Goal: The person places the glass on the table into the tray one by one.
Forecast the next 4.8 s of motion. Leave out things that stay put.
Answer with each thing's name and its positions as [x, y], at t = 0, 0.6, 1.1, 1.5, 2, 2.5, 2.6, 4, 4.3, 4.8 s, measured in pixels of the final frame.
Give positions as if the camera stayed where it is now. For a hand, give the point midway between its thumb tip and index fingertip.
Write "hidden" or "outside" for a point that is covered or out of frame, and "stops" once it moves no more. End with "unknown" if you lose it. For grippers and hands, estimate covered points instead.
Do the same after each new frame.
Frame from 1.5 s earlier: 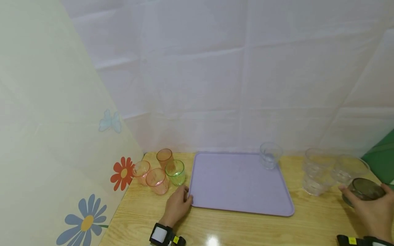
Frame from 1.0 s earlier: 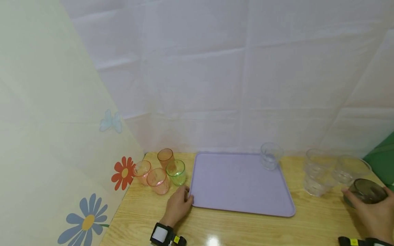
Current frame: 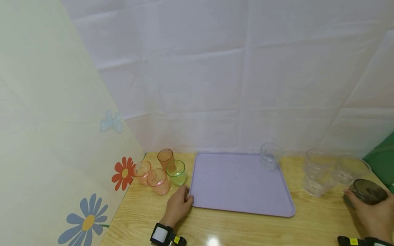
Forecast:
dark gray glass: [366, 193] [364, 193] [364, 191] [363, 191] [362, 188] [362, 186] [362, 186] [360, 182] stops
right hand: [381, 193] [378, 192] [379, 191] [378, 190] [375, 186] [376, 185] [375, 184] [374, 181] stops

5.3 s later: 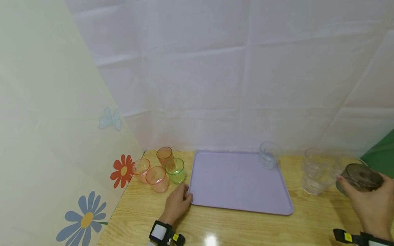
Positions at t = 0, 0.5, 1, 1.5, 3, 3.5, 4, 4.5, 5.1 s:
dark gray glass: [360, 179] [357, 178] [351, 177] [347, 176] [331, 175] [326, 174] [321, 174] [314, 174] [306, 175]
right hand: [373, 177] [371, 176] [364, 175] [360, 174] [341, 172] [335, 171] [329, 171] [322, 171] [314, 173]

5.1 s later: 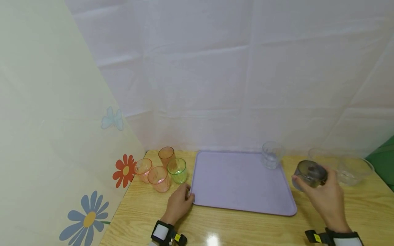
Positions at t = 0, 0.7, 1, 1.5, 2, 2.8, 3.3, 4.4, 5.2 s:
dark gray glass: [310, 175] [303, 175] [300, 176] [296, 175] [293, 176] [289, 175] [286, 173] [281, 173] [280, 174]
right hand: [318, 173] [311, 173] [308, 173] [303, 173] [301, 174] [298, 172] [294, 170] [289, 171] [288, 172]

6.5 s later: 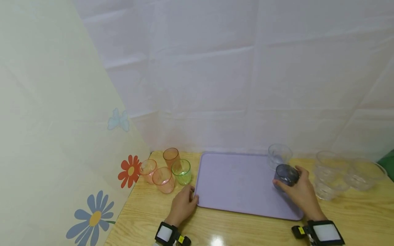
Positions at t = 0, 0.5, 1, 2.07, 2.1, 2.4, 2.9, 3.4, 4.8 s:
right hand: [296, 174] [303, 173] [311, 172] [342, 177] [343, 177] [346, 178] [346, 181] [341, 181] [342, 180]

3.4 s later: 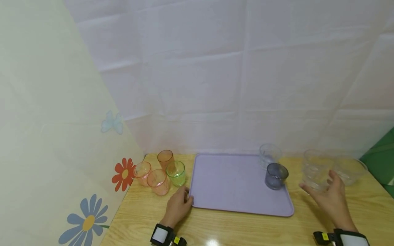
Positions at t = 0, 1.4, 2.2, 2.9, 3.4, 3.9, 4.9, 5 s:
right hand: [327, 177] [328, 176] [329, 177] [329, 178] [329, 178] [329, 178] [320, 180] [319, 180]

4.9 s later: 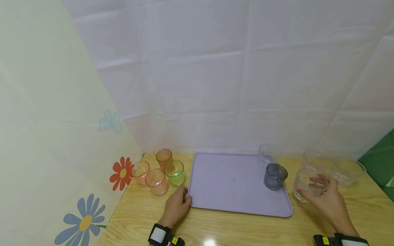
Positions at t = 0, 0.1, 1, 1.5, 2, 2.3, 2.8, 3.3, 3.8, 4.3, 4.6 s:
clear glass: [310, 185] [309, 185] [303, 189] [298, 190] [296, 192] [295, 193] [291, 194] [288, 196] [285, 197] stops
right hand: [319, 181] [318, 181] [310, 185] [305, 186] [302, 188] [300, 190] [297, 192] [293, 194] [290, 196] stops

